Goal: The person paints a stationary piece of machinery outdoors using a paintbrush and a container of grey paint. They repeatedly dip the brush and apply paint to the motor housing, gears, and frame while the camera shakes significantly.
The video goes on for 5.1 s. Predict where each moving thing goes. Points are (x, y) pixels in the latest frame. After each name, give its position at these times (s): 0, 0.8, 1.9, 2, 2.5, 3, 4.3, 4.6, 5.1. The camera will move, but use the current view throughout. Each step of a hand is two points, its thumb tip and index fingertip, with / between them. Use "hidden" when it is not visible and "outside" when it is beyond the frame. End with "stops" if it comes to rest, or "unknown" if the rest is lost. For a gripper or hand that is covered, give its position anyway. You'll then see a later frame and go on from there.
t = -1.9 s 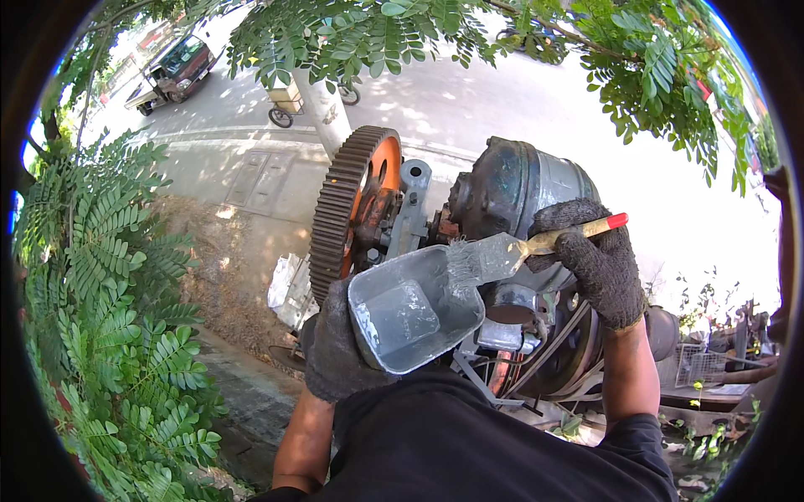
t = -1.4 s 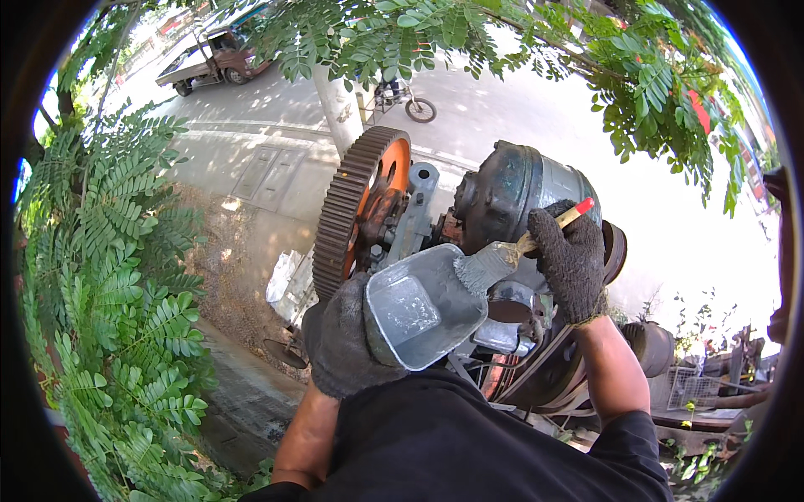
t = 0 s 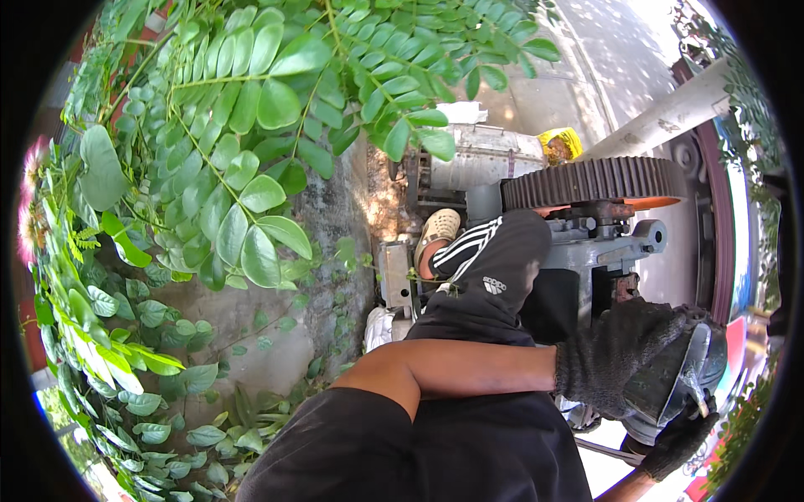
grey plastic paint container: (668, 370) (662, 344) (679, 332) (669, 324) (643, 302) (634, 297) (629, 291) (632, 300) (623, 298)
paintbrush with red-tipped wooden handle: (697, 395) hidden (737, 407) (731, 400) (723, 420) (713, 406) (714, 416) (740, 371) (714, 408)
left hand: (633, 406)/(694, 315) (625, 395)/(662, 289) (636, 365)/(685, 290) (627, 361)/(669, 279) (608, 341)/(637, 255) (596, 337)/(632, 248) (584, 330)/(631, 252) (591, 343)/(632, 249) (578, 338)/(616, 254)
right hand: (710, 414)/(710, 395) (718, 380)/(721, 363) (734, 410)/(739, 406) (724, 403)/(730, 398) (728, 412)/(722, 410) (707, 404)/(712, 400) (719, 409)/(714, 409) (739, 368)/(741, 370) (709, 408)/(713, 405)

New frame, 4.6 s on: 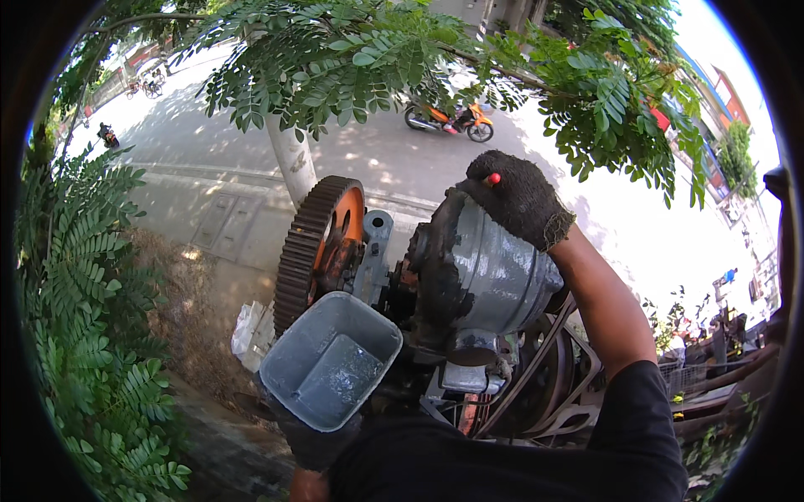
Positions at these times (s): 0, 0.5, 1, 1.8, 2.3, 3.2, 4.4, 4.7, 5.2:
grey plastic paint container: (330, 361) (335, 362) (334, 364) (332, 364) (328, 369) (327, 366) (327, 361) (325, 361) (298, 357)
paintbrush with red-tipped wooden handle: (477, 187) (494, 249) (501, 212) (464, 341) (493, 282) (509, 301) (503, 340) (547, 343) (488, 334)
left hand: (360, 404)/(278, 364) (360, 408)/(287, 369) (365, 417)/(281, 369) (359, 420)/(274, 371) (353, 420)/(277, 381) (349, 415)/(291, 384) (340, 414)/(296, 382) (339, 413)/(292, 379) (305, 402)/(268, 374)
right hand: (471, 192)/(478, 184) (490, 260)/(492, 248) (491, 198)/(495, 203) (461, 378)/(451, 348) (486, 291)/(484, 279) (493, 315)/(489, 299) (506, 350)/(503, 333) (541, 351)/(538, 338) (487, 340)/(483, 325)

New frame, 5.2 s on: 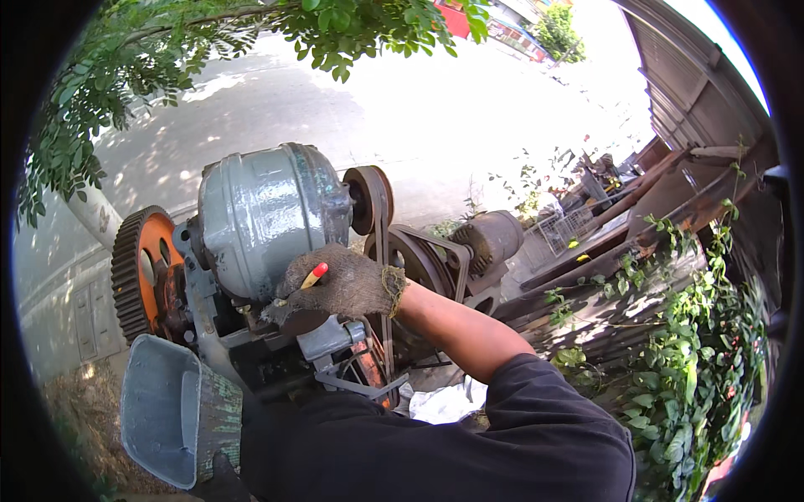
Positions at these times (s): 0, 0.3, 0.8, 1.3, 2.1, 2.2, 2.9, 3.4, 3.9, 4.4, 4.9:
grey plastic paint container: (178, 412) (172, 403) (174, 402) (175, 405) (169, 414) (170, 413) (178, 415) (178, 413) (177, 406) (177, 403) (170, 387)
paintbrush with red-tipped wooden handle: (298, 292) (353, 274) (280, 295) (357, 271) (368, 254) (346, 265) (330, 273) (352, 274) (369, 274) (375, 276) (334, 340)
left hand: (212, 449)/(172, 443) (200, 439)/(161, 429) (203, 435)/(162, 427) (216, 442)/(170, 436) (213, 462)/(165, 456) (216, 462)/(167, 452) (219, 463)/(175, 455) (229, 457)/(177, 448) (226, 454)/(180, 443) (221, 454)/(176, 442) (205, 444)/(155, 429)
right hand: (297, 300)/(290, 286) (339, 280)/(341, 275) (274, 308)/(275, 293) (350, 275)/(346, 265) (375, 241)/(365, 234) (351, 253)/(340, 246) (336, 267)/(330, 265) (358, 264)/(350, 261) (367, 263)/(361, 258) (381, 270)/(374, 261) (346, 362)/(328, 340)

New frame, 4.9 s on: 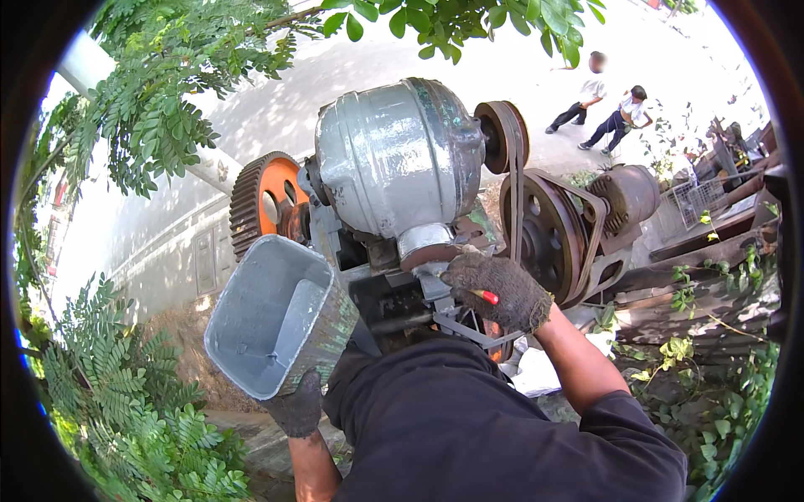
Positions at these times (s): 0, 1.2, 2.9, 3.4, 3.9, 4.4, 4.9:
paintbrush with red-tipped wooden handle: (456, 282) (465, 304) (473, 325) (452, 314) (461, 301) (478, 317) (458, 305)
left hand: (301, 373)/(252, 356) (300, 372)/(254, 359) (289, 369)/(271, 353) (284, 366)/(278, 353) (289, 375)/(266, 358) (298, 376)/(273, 361) (314, 379)/(292, 363)
right hand: (465, 307)/(450, 282) (473, 314)/(458, 294) (472, 349)/(455, 330) (470, 344)/(454, 328) (474, 331)/(458, 320) (498, 338)/(466, 320) (465, 324)/(444, 299)

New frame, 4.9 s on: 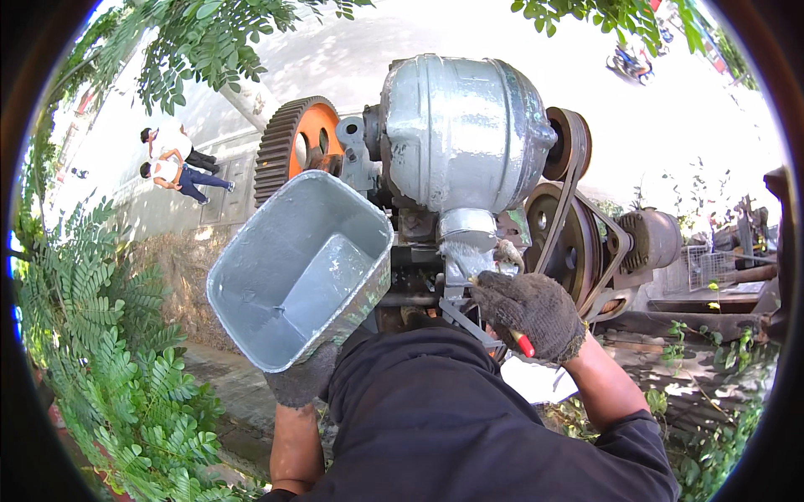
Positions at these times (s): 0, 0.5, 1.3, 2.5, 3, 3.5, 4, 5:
grey plastic paint container: (300, 271) (291, 270) (300, 268) (275, 284) (286, 285) (283, 281) (269, 266) (275, 264)
paintbrush with red-tipped wooden handle: (487, 299) (481, 284) (466, 279) (440, 297) (456, 275) (496, 312) (436, 317) (464, 301)
left hand: (313, 340)/(294, 318) (311, 339)/(289, 317) (315, 343)/(290, 313) (306, 350)/(266, 329) (318, 353)/(286, 330) (302, 349)/(270, 328) (277, 339)/(242, 315) (279, 337)/(245, 314)
right hand: (489, 320)/(475, 289) (489, 313)/(475, 279) (476, 301)/(457, 282) (438, 325)/(429, 313) (465, 290)/(454, 279) (496, 327)/(498, 314) (434, 351)/(423, 325) (458, 334)/(452, 319)

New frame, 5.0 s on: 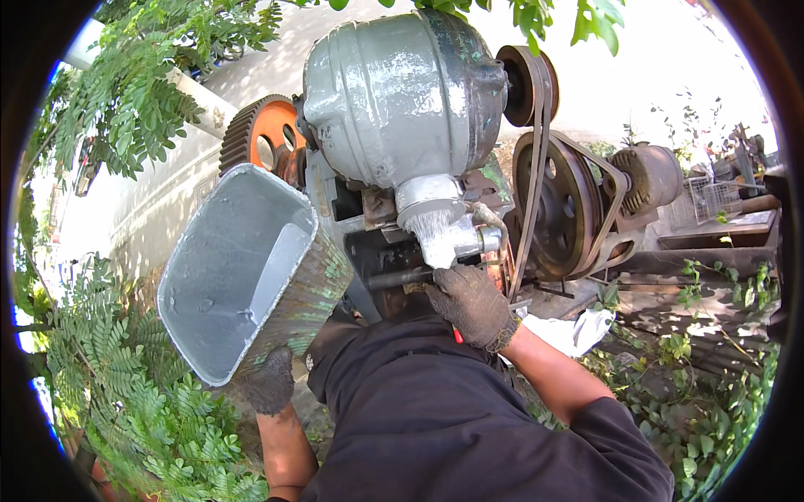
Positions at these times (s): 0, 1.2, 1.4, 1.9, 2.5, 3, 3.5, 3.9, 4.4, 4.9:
grey plastic paint container: (250, 274) (257, 263) (252, 265) (253, 263) (255, 273) (251, 284) (261, 280) (258, 300) (252, 306) (261, 289)
paintbrush with red-tipped wooden handle: (443, 275) (456, 269) (459, 283) (450, 272) (441, 176) (464, 168) (504, 174) (357, 188) (459, 149) (439, 165)
left hand: (268, 343)/(232, 328) (267, 331)/(259, 314) (265, 332)/(258, 317) (278, 338)/(246, 314) (280, 338)/(238, 316) (268, 343)/(260, 330) (279, 344)/(273, 328) (294, 354)/(257, 341) (279, 356)/(240, 358) (291, 349)/(264, 334)
right hand: (442, 311)/(434, 296) (445, 297)/(446, 284) (447, 303)/(443, 287) (442, 304)/(438, 291) (433, 179)/(432, 170) (467, 145)/(471, 154) (500, 165)/(503, 157) (346, 195)/(358, 181) (452, 140)/(454, 138) (425, 177)/(425, 161)

